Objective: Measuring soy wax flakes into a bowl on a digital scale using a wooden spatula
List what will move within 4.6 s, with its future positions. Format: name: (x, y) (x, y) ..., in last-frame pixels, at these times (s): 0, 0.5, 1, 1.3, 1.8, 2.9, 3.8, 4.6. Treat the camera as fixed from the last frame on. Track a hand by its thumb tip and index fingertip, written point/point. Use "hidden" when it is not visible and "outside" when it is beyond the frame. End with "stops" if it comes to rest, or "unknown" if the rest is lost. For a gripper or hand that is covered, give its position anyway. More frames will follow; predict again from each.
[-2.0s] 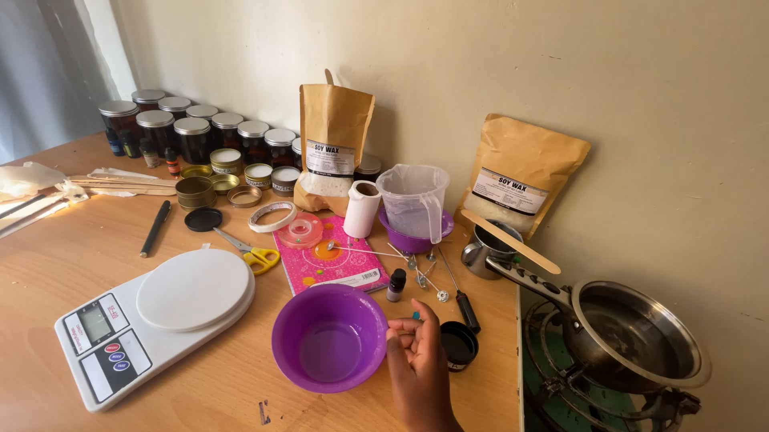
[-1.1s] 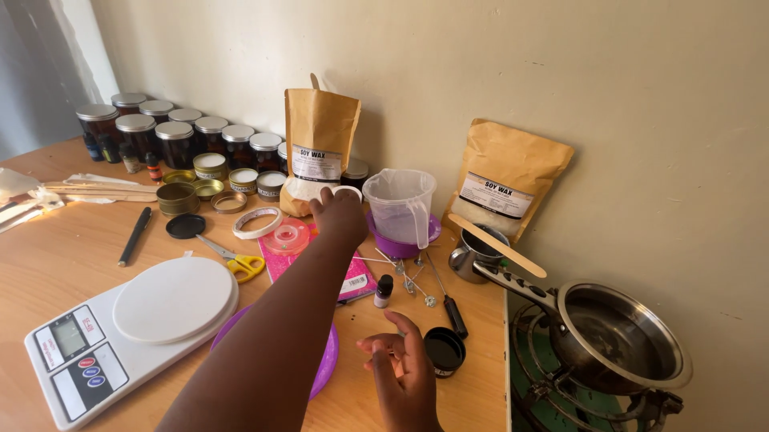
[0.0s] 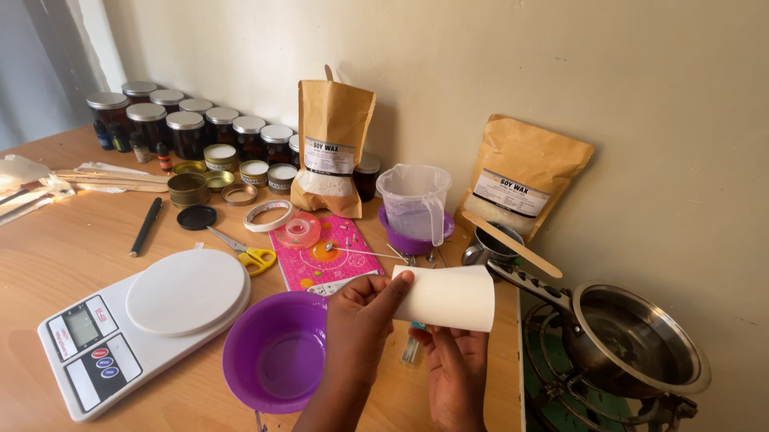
white paper towel roll: (442, 298) (413, 353) (416, 381) (392, 366) (355, 192) (345, 256) stops
torn piece of white paper towel: hidden hidden (443, 374) (496, 347) (395, 347) (419, 298) (430, 314) (429, 324)
left hand: (406, 275)/(397, 297) (391, 278)/(370, 316) (397, 279)/(367, 327) (360, 270)/(338, 316) (332, 142)/(315, 186) (431, 309)/(435, 285) (415, 316)/(420, 295) (404, 298)/(417, 304)
right hand: (436, 324)/(456, 297) (435, 344)/(447, 317) (442, 361)/(434, 333) (466, 347)/(482, 335) (403, 341)/(407, 335) (424, 337)/(411, 319) (484, 351)/(502, 323) (452, 374)/(469, 314)

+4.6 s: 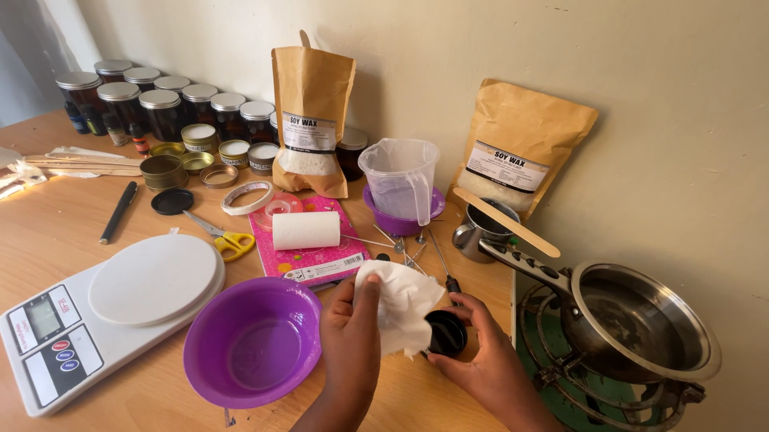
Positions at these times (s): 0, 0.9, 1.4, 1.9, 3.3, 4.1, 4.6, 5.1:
torn piece of white paper towel: (400, 306) (444, 343) (419, 333) (430, 338) (459, 370) (463, 371) (453, 369) (453, 369)
small black tin: (445, 335) (505, 321) (512, 320) (495, 322) (508, 323) (499, 315) (476, 294) (460, 276)
left hand: (372, 278)/(387, 285) (435, 336)/(437, 315) (483, 388)/(450, 316) (493, 420)/(456, 336) (490, 431)/(458, 344) (482, 367)/(450, 311) (426, 329)/(438, 307) (409, 325)/(430, 308)
right hand: (430, 358)/(451, 294) (489, 339)/(520, 282) (496, 338)/(527, 283) (481, 341)/(508, 287) (495, 341)/(522, 291) (485, 327)/(514, 283) (462, 303)/(487, 270) (452, 294)/(481, 259)

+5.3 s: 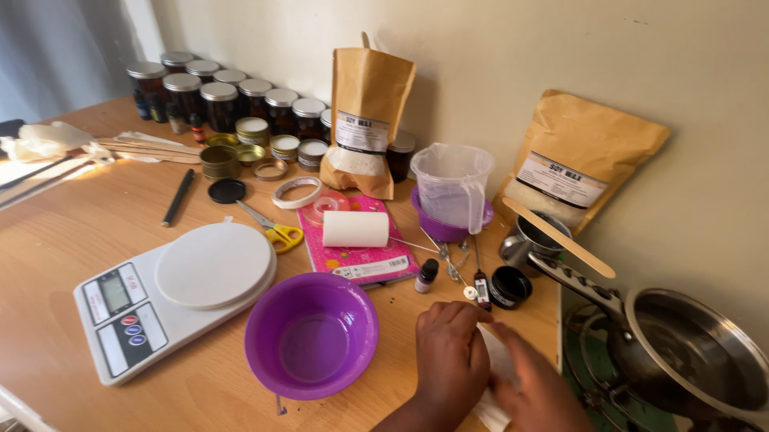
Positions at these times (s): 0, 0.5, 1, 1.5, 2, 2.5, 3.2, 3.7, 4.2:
torn piece of white paper towel: (495, 366) (465, 413) (544, 379) (528, 362) (513, 366) (524, 361) (401, 308) (412, 306) (412, 306)
left hand: (471, 336)/(490, 322) (462, 328)/(487, 318) (522, 363)/(533, 353) (529, 366)/(537, 353) (500, 357)/(519, 358) (530, 378)/(538, 359) (462, 322)/(472, 286) outside/(581, 367) (560, 397)/(557, 416)
right hand: (485, 366)/(483, 326) (490, 418)/(470, 415) (560, 368)/(554, 355) (527, 364)/(527, 369) (521, 370)/(529, 347) (527, 367)/(527, 360) (530, 364)/(520, 356) (592, 381)/(556, 337) (579, 370)/(556, 365)

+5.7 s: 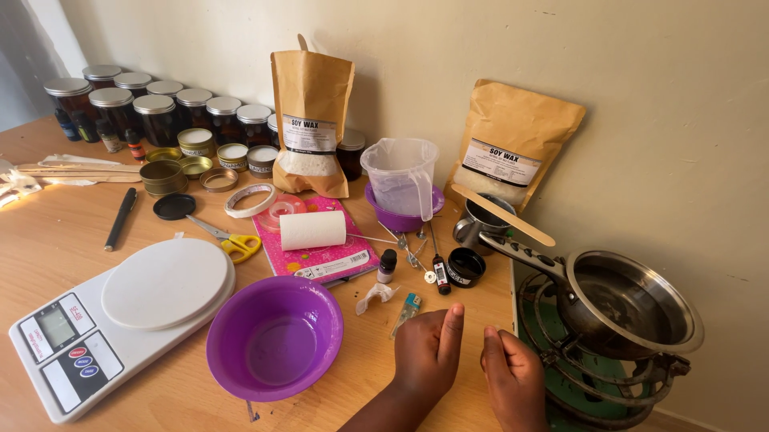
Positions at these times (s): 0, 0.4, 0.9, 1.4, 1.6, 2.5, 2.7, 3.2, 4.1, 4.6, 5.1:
white digital scale: (126, 322) (126, 322) (126, 322) (138, 327) (129, 327) (132, 286) (175, 248) (405, 314) (443, 396) (423, 389) (485, 398)
empty purple plastic bowl: (274, 338) (274, 338) (274, 338) (274, 338) (274, 338) (274, 338) (274, 338) (274, 338) (260, 325) (234, 318) (234, 318)
left hand: (458, 308)/(441, 351) (395, 305)/(409, 347) (166, 303)/(121, 254) (143, 286)/(105, 298) (107, 275)/(91, 310) (104, 208)/(101, 227) (137, 175)/(146, 187) (383, 219)/(378, 244) (299, 385)/(318, 273) (364, 342)/(351, 258) (420, 323)/(409, 301)
right hand: (488, 331)/(491, 369) (490, 336)/(497, 373) (486, 341)/(497, 380) (406, 361)/(417, 397) (402, 362)/(414, 399) (400, 362)/(411, 401) (399, 364)/(406, 405) (445, 335)/(458, 296) (497, 357)/(469, 349) (484, 365)/(453, 354) (528, 360)/(497, 365)

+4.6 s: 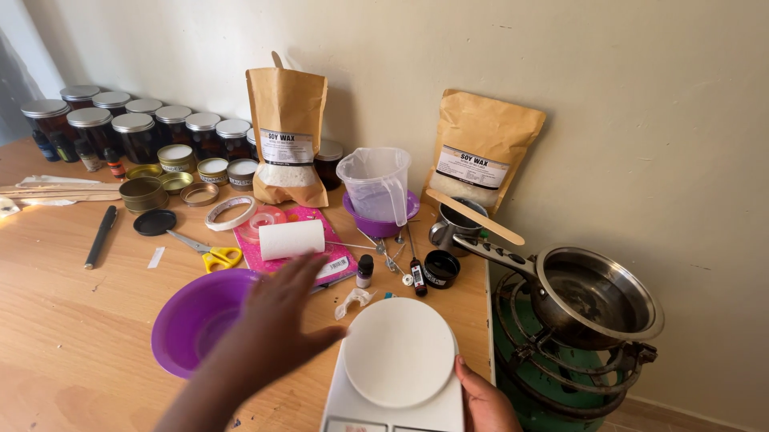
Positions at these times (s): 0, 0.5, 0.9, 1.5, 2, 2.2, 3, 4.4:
torn piece of white paper towel: (352, 301) (351, 292) (350, 286) (327, 281) (327, 281) (327, 281) hidden hidden
white digital scale: (398, 382) (456, 388) (440, 374) (400, 358) (398, 346) stops
clear lighter with teal top: (389, 296) (390, 302) (356, 306) (339, 291) stops
left hand: (340, 340)/(327, 261) (397, 321)/(387, 300) (355, 317)/(346, 308) (376, 304)/(373, 300) (372, 292)/(372, 298) (373, 297)/(374, 304) (352, 287)/(361, 287) (360, 277)/(370, 284)
right hand: (456, 357)/(429, 349) (498, 351)/(471, 357) (496, 341)/(472, 339) (462, 334)/(457, 317) (420, 314)/(416, 286) (412, 330)/(414, 296) (415, 313)/(407, 293) (394, 334)/(395, 291)

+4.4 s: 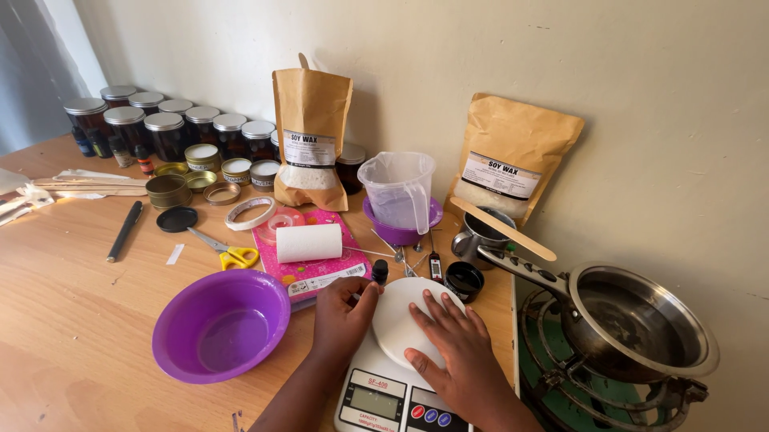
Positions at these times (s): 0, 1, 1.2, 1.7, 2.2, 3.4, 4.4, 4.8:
torn piece of white paper towel: hidden hidden hidden hidden (363, 296) (354, 270) (338, 263) (313, 248)
left hand: (375, 285)/(385, 294) (374, 277)/(386, 297) (374, 278)/(386, 298) (375, 279)/(386, 299) (368, 278)/(355, 294) (352, 278)/(357, 264) (341, 274)/(343, 275) (334, 276)/(298, 249)
right hand: (409, 350)/(412, 303) (411, 351)/(414, 316) (412, 350)/(414, 317) (420, 344)/(418, 327) stops

